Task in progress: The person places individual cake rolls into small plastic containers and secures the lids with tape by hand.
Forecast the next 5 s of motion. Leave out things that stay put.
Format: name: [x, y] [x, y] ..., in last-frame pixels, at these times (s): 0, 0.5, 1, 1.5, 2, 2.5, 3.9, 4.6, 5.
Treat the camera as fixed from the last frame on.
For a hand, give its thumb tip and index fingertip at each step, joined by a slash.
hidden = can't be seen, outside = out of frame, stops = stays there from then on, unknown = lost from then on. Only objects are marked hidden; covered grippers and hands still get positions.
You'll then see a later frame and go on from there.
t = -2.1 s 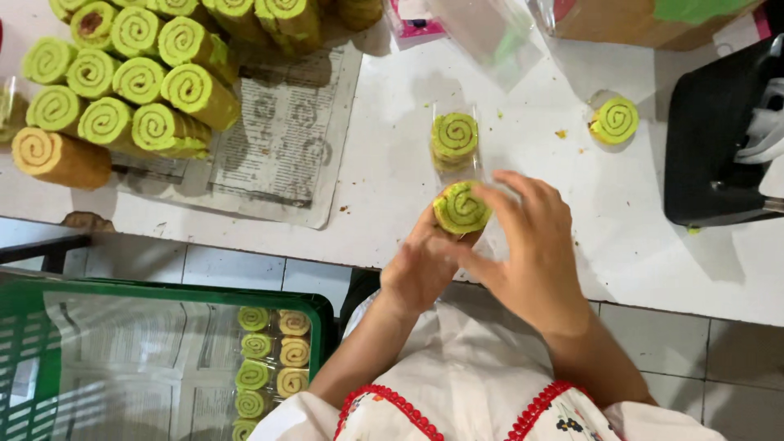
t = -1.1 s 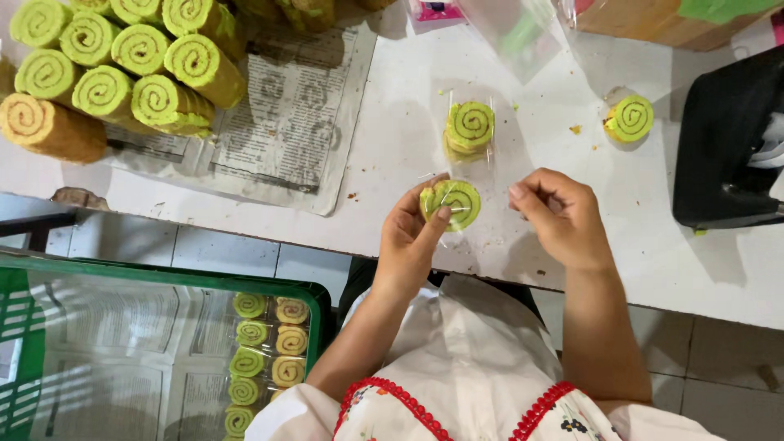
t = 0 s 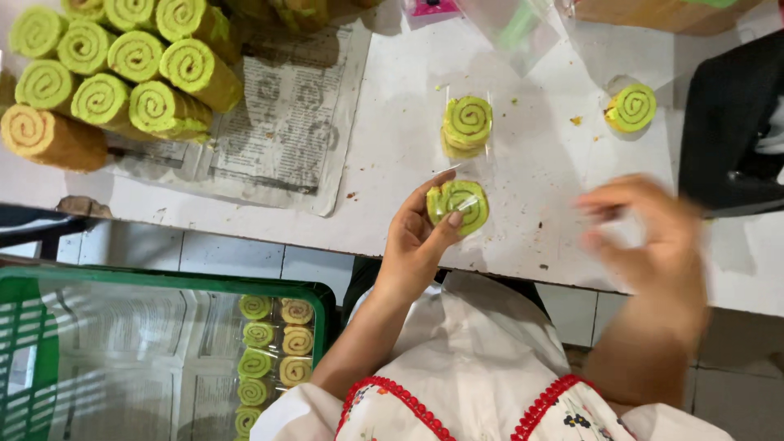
green cake roll slice: [458, 206] [489, 214] [492, 215] [492, 225] [477, 224] [474, 223] [471, 115] stops
clear plastic wrapper: hidden hidden hidden hidden hidden hidden outside [484, 119] [476, 157]
left hand: [457, 214]/[453, 175] [489, 220]/[475, 174] [492, 221]/[477, 174] [487, 237]/[466, 175] [474, 242]/[450, 178] [473, 239]/[446, 169] [411, 182]/[414, 169] [402, 193]/[422, 159] [426, 214]/[454, 174]
right hand: [581, 234]/[583, 205] outside/[780, 186] [783, 219]/outside [738, 228]/[736, 225] [478, 228]/[462, 221] [476, 230]/[540, 135] [499, 55]/[508, 53] [501, 141]/[496, 124] [567, 185]/[567, 178]

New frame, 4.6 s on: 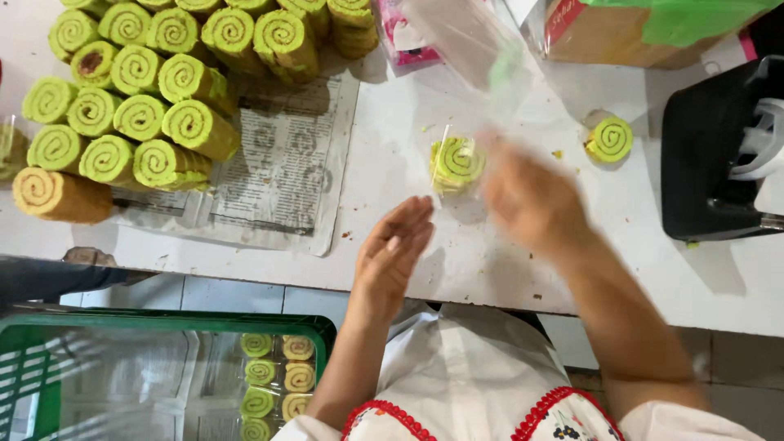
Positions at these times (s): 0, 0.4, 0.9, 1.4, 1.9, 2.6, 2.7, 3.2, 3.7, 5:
green cake roll slice: [609, 140] [609, 140] [619, 131] [474, 251] [458, 243] [429, 242] [429, 243] [433, 245] [432, 247] [456, 257]
clear plastic wrapper: [472, 165] [466, 201] [459, 246] [455, 272] [451, 265] [429, 248] [429, 249] [436, 249] [435, 249] [461, 266]
left hand: [397, 239]/[415, 202] [420, 260]/[447, 216] [443, 275]/[452, 215] [470, 299]/[468, 215] [360, 281]/[438, 209] [415, 255]/[399, 210] [417, 254]/[397, 208] [424, 247]/[408, 202] [427, 246]/[407, 203] [459, 266]/[408, 203]
right hand: [490, 185]/[483, 170] [555, 225]/[554, 219] [610, 156]/[608, 117] [449, 268]/[477, 222] [420, 287]/[438, 283] [436, 254]/[461, 246] [438, 249]/[466, 222] [444, 248]/[460, 240] [484, 222]/[490, 226] [469, 260]/[476, 253]

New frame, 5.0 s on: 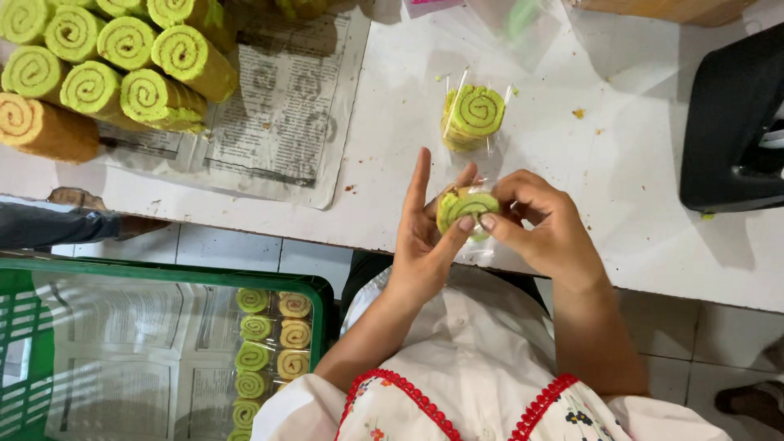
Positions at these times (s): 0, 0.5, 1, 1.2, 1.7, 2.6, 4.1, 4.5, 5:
green cake roll slice: [468, 213] [487, 208] [502, 212] [515, 215] [497, 211] [481, 215] [480, 105] hidden hidden
stack of wrapped green cake slices: [470, 123] [470, 123] [470, 123] [470, 123] [470, 123] [470, 123] [470, 113] [461, 141] [474, 151]
clear plastic wrapper: [473, 223] [493, 225] [503, 216] [516, 220] [498, 215] [481, 217] [478, 109] hidden hidden
left hand: [472, 222]/[421, 153] [486, 227]/[445, 163] [498, 221]/[466, 161] [510, 227]/[480, 163] [496, 222]/[462, 162] [475, 231]/[427, 164] [478, 120]/[444, 113] [464, 176]/[433, 93] [478, 187]/[453, 95]
right hand: [481, 217]/[489, 211] [499, 214]/[510, 212] outside [775, 182]/[772, 185] [751, 210]/[752, 214] [528, 227]/[566, 157] [485, 100]/[483, 130] [484, 180]/[492, 122] [489, 177]/[497, 113]

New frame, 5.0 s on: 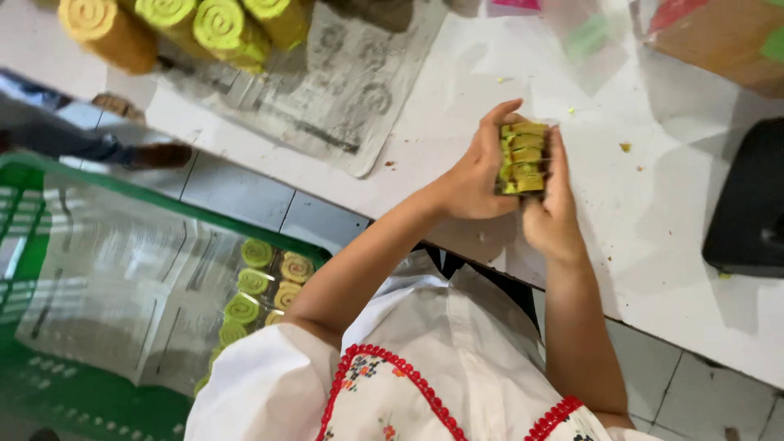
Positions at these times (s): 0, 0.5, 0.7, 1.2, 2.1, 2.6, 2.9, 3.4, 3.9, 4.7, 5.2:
stack of wrapped green cake slices: [523, 158] [210, 291] [154, 383] [210, 280] [232, 246] [228, 250] [225, 246] stops
tall green cake roll: [277, 15] [277, 15] [277, 15] [277, 15] [277, 15] [277, 15] [277, 15] [277, 15] [277, 15] [277, 15] outside
left hand: [515, 195]/[517, 99] [235, 311]/[168, 267] [155, 390]/[145, 370] [212, 278]/[219, 264] [235, 238]/[213, 257] [225, 243]/[236, 248] [224, 240]/[234, 246] [226, 233]/[221, 251] [295, 238]/[259, 203] [354, 143]/[316, 114] [354, 141]/[340, 120]
right hand: [527, 188]/[555, 127] [397, 217]/[378, 173] [361, 232]/[348, 198] [358, 239]/[355, 211] [378, 226]/[372, 207] [409, 214]/[405, 188] [415, 211]/[408, 185] [456, 197]/[446, 166] [562, 198]/[555, 162] [343, 54]/outside [306, 50]/outside

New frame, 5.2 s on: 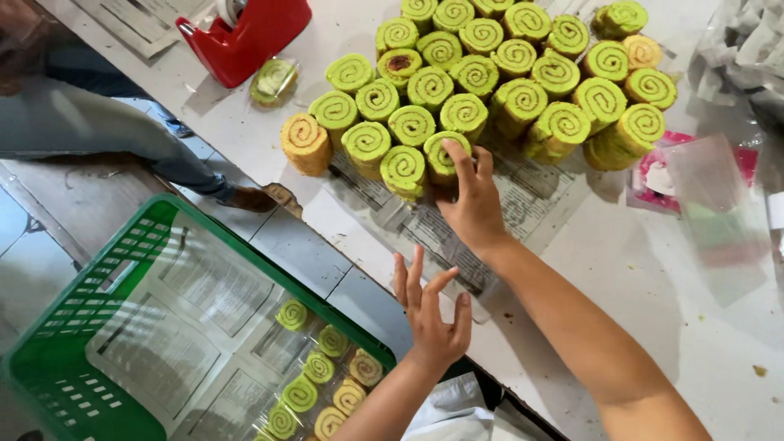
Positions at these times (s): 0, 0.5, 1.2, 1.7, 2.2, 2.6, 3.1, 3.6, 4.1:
tall green cake roll: [447, 159] [478, 175] [670, 294] [677, 304] stops
tall green cake roll: [403, 173] [403, 173] [403, 173] [403, 173] [403, 173] [438, 182] outside [733, 331] [746, 342]
left hand: [465, 289]/[459, 270] [462, 287]/[459, 270] [458, 283]/[452, 266] [445, 302]/[419, 278] [446, 302]/[434, 280] [449, 304]/[439, 283] [452, 300]/[440, 282] [456, 291]/[446, 273] [455, 292]/[441, 274]
right hand: [435, 190]/[443, 142] [465, 210]/[490, 155] [637, 319]/[696, 282] [439, 232]/[459, 179] [394, 196]/[397, 152] [421, 207]/[448, 159] outside [691, 350]/[760, 323] [696, 360]/outside

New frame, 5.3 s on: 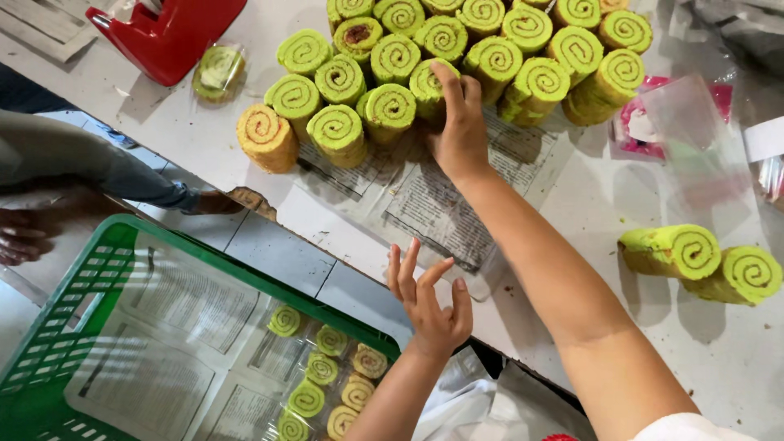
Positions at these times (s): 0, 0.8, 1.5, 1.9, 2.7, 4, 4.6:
tall green cake roll: [435, 89] [782, 277] outside outside stops
tall green cake roll: [535, 89] [535, 89] [535, 89] [535, 89] [538, 92] outside outside
left hand: [454, 280]/[452, 264] [472, 276]/[446, 251] [455, 262]/[440, 249] [465, 264]/[450, 244] [471, 273]/[463, 255] [461, 263]/[456, 250] [438, 273]/[445, 248]
right hand: [455, 123]/[432, 68] [737, 318]/outside [774, 306]/outside outside [512, 122]/[554, 72] outside outside

